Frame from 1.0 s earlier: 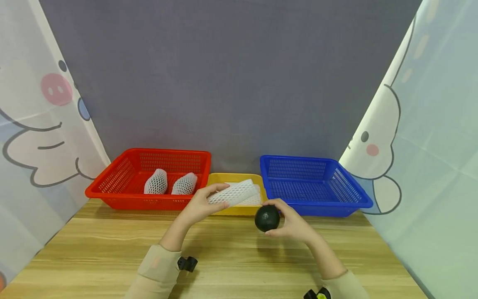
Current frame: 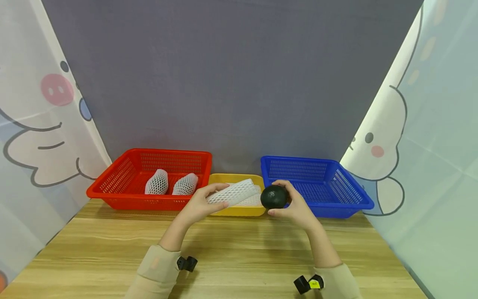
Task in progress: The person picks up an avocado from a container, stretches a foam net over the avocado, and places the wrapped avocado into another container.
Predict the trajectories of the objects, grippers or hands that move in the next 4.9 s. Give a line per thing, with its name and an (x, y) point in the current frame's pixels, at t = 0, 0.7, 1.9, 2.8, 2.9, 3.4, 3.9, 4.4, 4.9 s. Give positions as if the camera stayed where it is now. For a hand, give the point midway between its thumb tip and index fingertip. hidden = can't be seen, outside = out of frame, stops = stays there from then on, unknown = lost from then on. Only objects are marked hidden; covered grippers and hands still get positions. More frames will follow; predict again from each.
dark green avocado: (274, 198) (277, 194) (273, 194) (271, 196) (270, 195) (267, 195) (264, 196) stops
white foam net sleeve: (232, 194) (233, 196) (238, 201) (237, 202) (237, 201) (237, 202) stops
left hand: (227, 198) (229, 201) (232, 205) (232, 204) (232, 204) (232, 203) (232, 202) (234, 204) (235, 205)

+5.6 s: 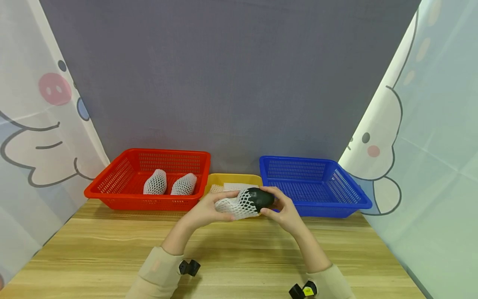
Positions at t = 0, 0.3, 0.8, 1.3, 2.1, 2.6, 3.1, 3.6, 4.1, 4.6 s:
dark green avocado: (258, 200) (254, 202) (252, 203) (251, 201) (247, 202) (244, 201) (242, 202) (240, 204) (237, 205) (236, 207)
right hand: (260, 202) (258, 205) (257, 206) (258, 203) (256, 208) (257, 202) (257, 206) (256, 207) (252, 209) (249, 209)

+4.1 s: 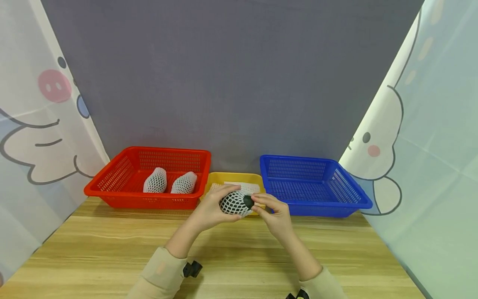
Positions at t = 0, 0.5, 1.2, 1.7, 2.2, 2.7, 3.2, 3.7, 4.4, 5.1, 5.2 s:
white foam net sleeve: (235, 203) (236, 206) (237, 206) (239, 206) (240, 207) (240, 209) (240, 208) (242, 201) (244, 198) stops
left hand: (241, 205) (243, 207) (245, 209) (244, 203) (244, 204) (246, 208) (240, 208) (236, 198) stops
right hand: (252, 208) (250, 208) (245, 212) (248, 205) (242, 208) (244, 208) (251, 203) (258, 199) (262, 196) stops

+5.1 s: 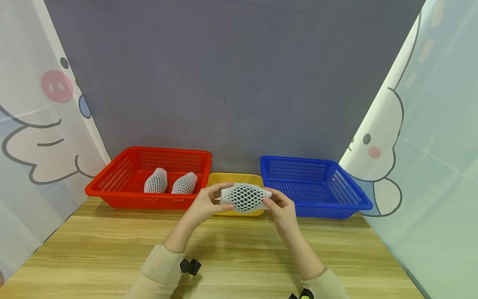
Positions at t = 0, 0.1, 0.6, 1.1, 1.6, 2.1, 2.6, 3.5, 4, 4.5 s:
dark green avocado: (245, 198) (244, 198) (241, 201) (239, 202) (227, 194) (211, 181) (199, 176) (172, 176) (162, 173) (147, 169)
white foam net sleeve: (245, 198) (244, 198) (242, 200) (240, 201) (229, 193) (213, 180) (200, 175) (174, 175) (164, 171) (149, 168)
left hand: (233, 199) (234, 200) (238, 203) (237, 205) (226, 198) (208, 185) (194, 180) (166, 181) (153, 178) (138, 174)
right hand: (264, 197) (263, 196) (260, 199) (258, 199) (268, 195) (274, 193) (272, 199) stops

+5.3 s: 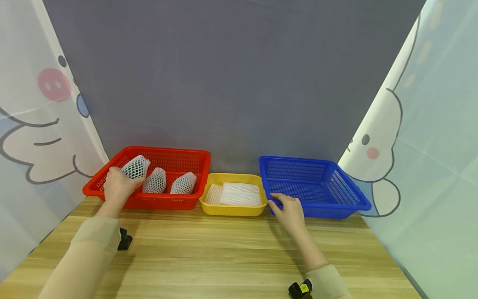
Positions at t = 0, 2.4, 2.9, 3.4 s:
dark green avocado: (134, 169) (136, 184) (136, 184) hidden
white foam net sleeve: (135, 168) (138, 183) (137, 183) hidden
left hand: (124, 177) (126, 193) (123, 190) unknown

